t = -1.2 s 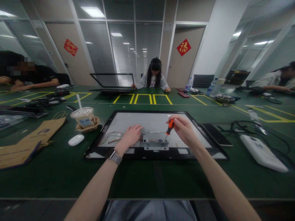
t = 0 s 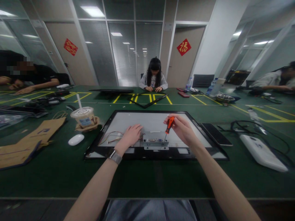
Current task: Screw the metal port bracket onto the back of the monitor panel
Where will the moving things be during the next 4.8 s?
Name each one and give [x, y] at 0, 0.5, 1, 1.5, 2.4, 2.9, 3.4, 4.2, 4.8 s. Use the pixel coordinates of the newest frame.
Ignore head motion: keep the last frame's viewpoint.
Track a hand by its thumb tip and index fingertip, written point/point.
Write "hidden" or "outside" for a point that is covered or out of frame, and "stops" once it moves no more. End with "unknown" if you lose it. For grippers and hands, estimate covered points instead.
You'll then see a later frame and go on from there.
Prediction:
right hand: [175, 118]/[169, 117] [172, 121]/[170, 119] [174, 121]/[173, 120] [174, 120]/[171, 120] [174, 119]/[169, 118] [174, 119]/[170, 119] [170, 124]/[170, 123] [174, 119]/[169, 119] [169, 123]/[169, 120]

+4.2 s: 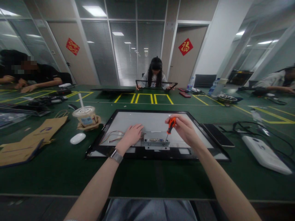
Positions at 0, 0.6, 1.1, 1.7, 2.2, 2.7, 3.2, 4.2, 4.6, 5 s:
right hand: [176, 119]/[170, 119] [170, 123]/[171, 120] [172, 121]/[169, 118] stops

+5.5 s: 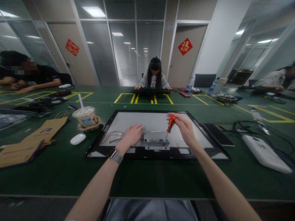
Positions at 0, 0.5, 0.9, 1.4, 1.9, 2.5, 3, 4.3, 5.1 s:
right hand: [175, 119]/[168, 116] [174, 120]/[167, 116] [169, 124]/[170, 121] [176, 118]/[172, 121] [176, 120]/[172, 122] [172, 120]/[168, 117] [174, 120]/[167, 118] [172, 121]/[170, 119] [174, 120]/[169, 115]

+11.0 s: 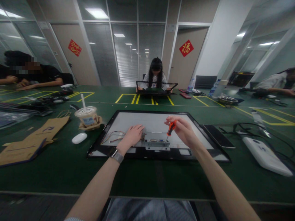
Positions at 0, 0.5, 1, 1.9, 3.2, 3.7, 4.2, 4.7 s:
right hand: [176, 122]/[172, 123] [177, 121]/[174, 122] [176, 122]/[173, 125] [177, 120]/[174, 125] [167, 128]/[168, 119] [167, 131]/[167, 121] [167, 130]/[168, 119] [168, 129]/[168, 118]

